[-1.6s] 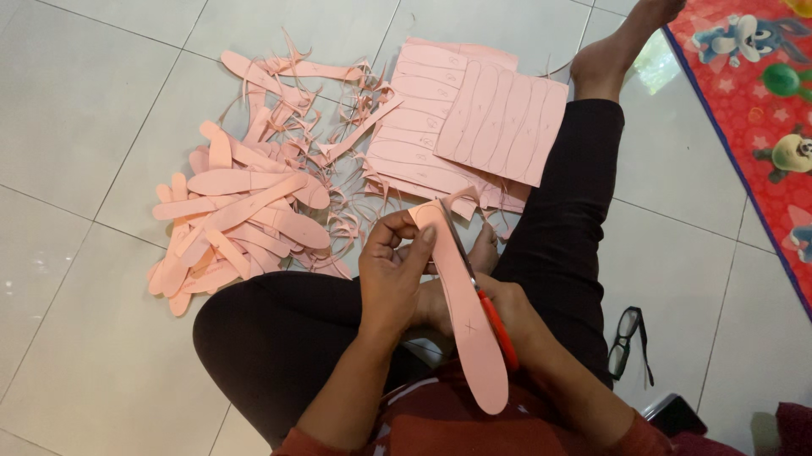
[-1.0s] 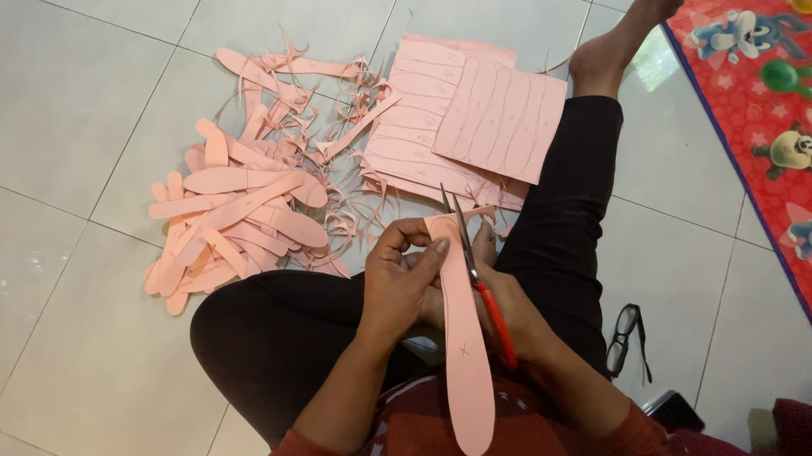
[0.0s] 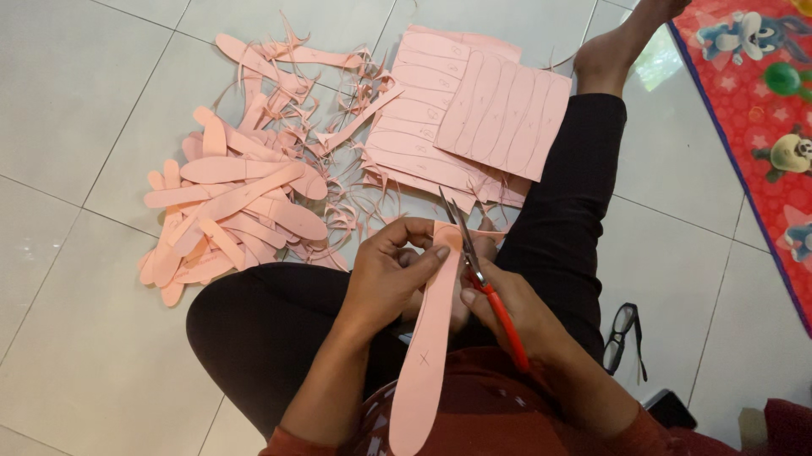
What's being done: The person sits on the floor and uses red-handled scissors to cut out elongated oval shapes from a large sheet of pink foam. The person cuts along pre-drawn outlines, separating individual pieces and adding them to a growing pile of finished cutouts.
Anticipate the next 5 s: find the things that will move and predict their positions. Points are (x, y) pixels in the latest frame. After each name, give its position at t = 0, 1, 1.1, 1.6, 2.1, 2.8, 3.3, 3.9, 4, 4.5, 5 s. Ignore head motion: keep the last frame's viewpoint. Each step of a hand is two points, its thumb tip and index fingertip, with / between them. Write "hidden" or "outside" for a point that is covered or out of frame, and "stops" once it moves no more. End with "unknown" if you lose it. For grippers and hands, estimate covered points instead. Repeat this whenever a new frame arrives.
red-handled scissors: (480, 277) (488, 263) (484, 259) (480, 263) (478, 256) (475, 266) (474, 268) (471, 269) (471, 269) (475, 280) (473, 273)
elongated pink foam cutout: (429, 338) (371, 262) (369, 243) (366, 258) (368, 247) (351, 220) (347, 211) (343, 200) (343, 196) (345, 182) (350, 163)
left hand: (442, 253)/(444, 236) (428, 237)/(431, 212) (442, 244)/(435, 209) (443, 236)/(448, 228) (439, 229)/(448, 227) (424, 218)/(425, 209) (438, 223)/(422, 198) (436, 226)/(423, 203) (435, 226)/(424, 202) (427, 230)/(412, 199) (409, 224)/(395, 185)
right hand: (466, 294)/(453, 276) (477, 275)/(479, 299) (470, 270)/(468, 291) (471, 273)/(448, 259) (474, 259)/(451, 273) (469, 266)/(468, 294) (468, 281)/(446, 275) (465, 281)/(465, 292) (464, 280)/(468, 293) (466, 290)/(470, 305) (468, 285)/(466, 296)

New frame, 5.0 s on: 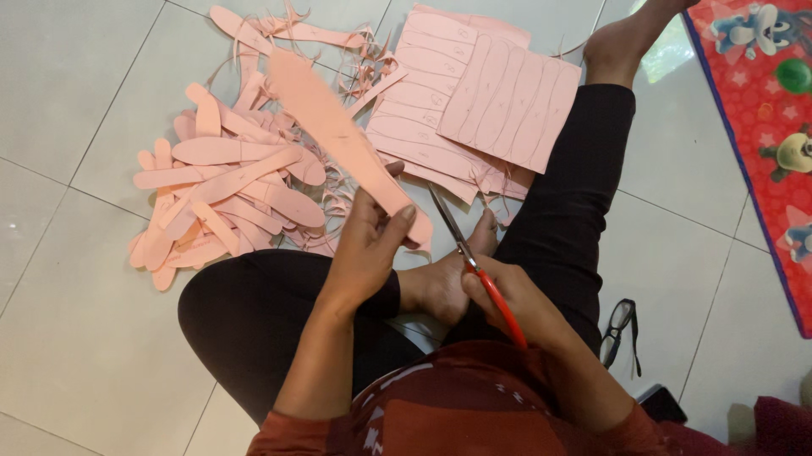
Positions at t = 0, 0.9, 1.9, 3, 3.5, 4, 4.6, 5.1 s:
red-handled scissors: (473, 265) (465, 273) (471, 272) (470, 272) (479, 271) (478, 273) (484, 281) (486, 299)
elongated pink foam cutout: (350, 148) (378, 130) (382, 134) (392, 146) (423, 167) (422, 164) (438, 203) (435, 200)
left hand: (410, 214)/(397, 172) (420, 209)/(395, 165) (422, 210)/(394, 170) (419, 206)/(402, 169) (442, 228)/(422, 181) (439, 219)/(418, 171) (445, 222)/(434, 182) (443, 219)/(429, 178)
right hand: (468, 277)/(465, 288) (453, 286)/(453, 289) (459, 279)/(460, 288) (460, 284)/(460, 291) (464, 280)/(453, 264) (461, 272)/(458, 266) (468, 281)/(448, 238) (465, 279)/(451, 258)

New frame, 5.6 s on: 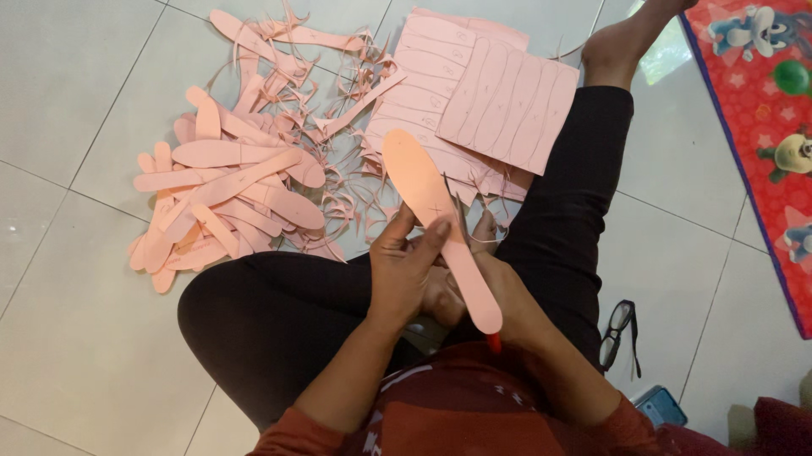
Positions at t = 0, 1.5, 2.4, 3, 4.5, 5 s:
red-handled scissors: (473, 260) (468, 157) (475, 138) (419, 196) (455, 271) (461, 277)
elongated pink foam cutout: (443, 229) (428, 222) (430, 219) (326, 173) (326, 183) (326, 183)
pink foam sheet with X-marked outlines: (507, 105) (507, 105) (504, 105) (411, 153) (409, 105) (420, 111)
larger pink foam sheet with numbered outlines: (422, 100) (422, 100) (406, 103) (430, 90) hidden hidden
left hand: (445, 225)/(438, 193) (431, 214)/(414, 180) (438, 213)/(418, 177) (350, 197)/(375, 185) (390, 202)/(360, 173) (397, 208)/(367, 176)
right hand: (451, 279)/(453, 274) (455, 176)/(480, 168) (474, 139)/(485, 127) (431, 207)/(439, 188) (452, 290)/(431, 286) (458, 291)/(458, 303)

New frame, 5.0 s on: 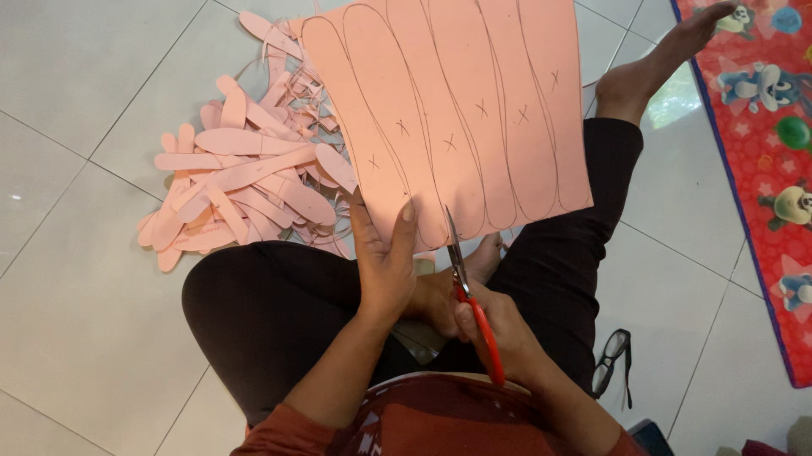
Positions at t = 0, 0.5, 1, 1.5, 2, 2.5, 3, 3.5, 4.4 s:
red-handled scissors: (463, 286) (466, 288) (474, 277) (471, 278) (467, 274) (471, 270) (470, 269) (474, 275) (479, 278)
pink foam sheet with X-marked outlines: (447, 117) (447, 119) (474, 133) (467, 132) (460, 131) (479, 138) (478, 144) (473, 155) (482, 156)
left hand: (409, 210)/(383, 178) (409, 209)/(384, 176) (428, 218)/(404, 184) (426, 215)/(404, 183) (417, 216)/(399, 185) (427, 226)/(413, 195) (428, 225)/(415, 194) (426, 221)/(411, 188) (430, 223)/(418, 191)
right hand: (459, 299)/(457, 313) (456, 303)/(461, 314) (465, 287)/(466, 305) (462, 287)/(465, 307) (462, 286)/(462, 306) (464, 282)/(466, 307) (459, 279)/(461, 301) (461, 281)/(463, 308) (470, 286)/(465, 309)

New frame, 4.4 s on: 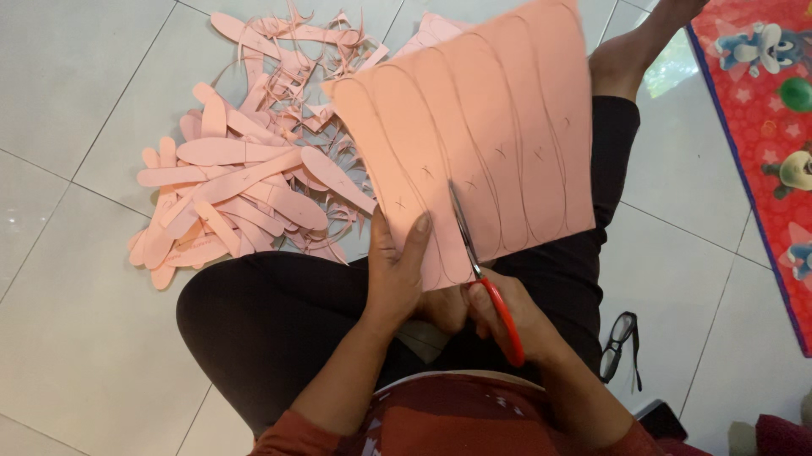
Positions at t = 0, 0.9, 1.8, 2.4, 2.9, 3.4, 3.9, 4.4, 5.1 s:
red-handled scissors: (478, 272) (473, 276) (474, 266) (474, 267) (469, 265) (473, 265) (472, 269) (468, 256) (477, 248)
pink foam sheet with X-marked outlines: (473, 147) (445, 153) (474, 174) (474, 171) (470, 191) (475, 194) (472, 203) (468, 207) (466, 223)
left hand: (423, 220)/(409, 188) (408, 208)/(393, 181) (428, 223)/(418, 196) (427, 221)/(420, 197) (419, 217)/(416, 199) (422, 218)/(419, 205) (419, 209)/(414, 194) (421, 213)/(413, 198) (433, 224)/(426, 208)
right hand: (470, 282)/(467, 304) (468, 286)/(467, 305) (467, 270)/(458, 295) (470, 270)/(468, 305) (466, 271)/(461, 295) (467, 268)/(470, 295) (466, 274)/(470, 299) (461, 260)/(466, 292) (469, 255)/(464, 275)

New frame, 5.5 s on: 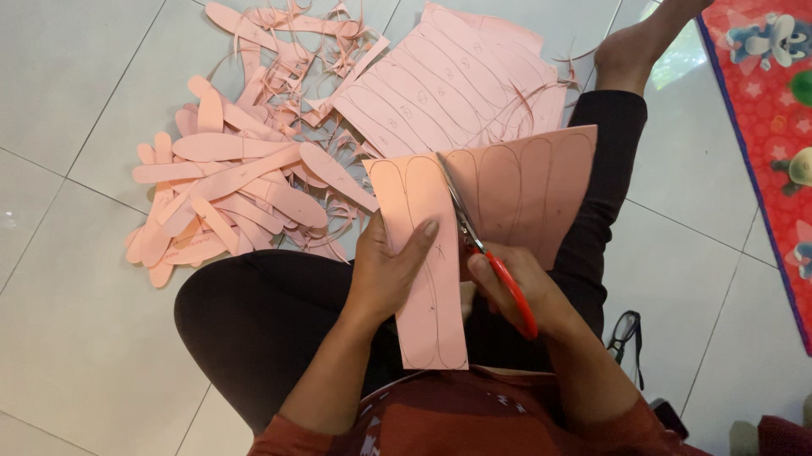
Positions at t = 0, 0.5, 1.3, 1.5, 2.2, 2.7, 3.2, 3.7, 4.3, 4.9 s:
red-handled scissors: (480, 247) (480, 241) (485, 218) (485, 183) (480, 202) (482, 211) (477, 213) (465, 225) (463, 228) (456, 234)
pink foam sheet with X-marked outlines: (463, 222) (457, 233) (437, 233) (418, 189) (400, 209) (385, 205) (374, 197) (349, 212) (338, 197) (329, 173)
left hand: (433, 224)/(427, 210) (441, 232)/(437, 214) (393, 209)/(420, 196) (439, 239)/(437, 200) (412, 230)/(426, 216) (402, 223)/(412, 209) (385, 215)/(397, 204) (424, 206)/(425, 193) (411, 201)/(416, 193) (424, 193)/(421, 186)
right hand: (472, 254)/(469, 282) (474, 249)/(472, 277) (486, 225)/(476, 257) (493, 190)/(455, 224) (484, 212)/(449, 225) (483, 218)/(458, 239) (484, 220)/(459, 251) (463, 243)/(436, 223) (468, 245)/(445, 259) (462, 252)/(437, 258)

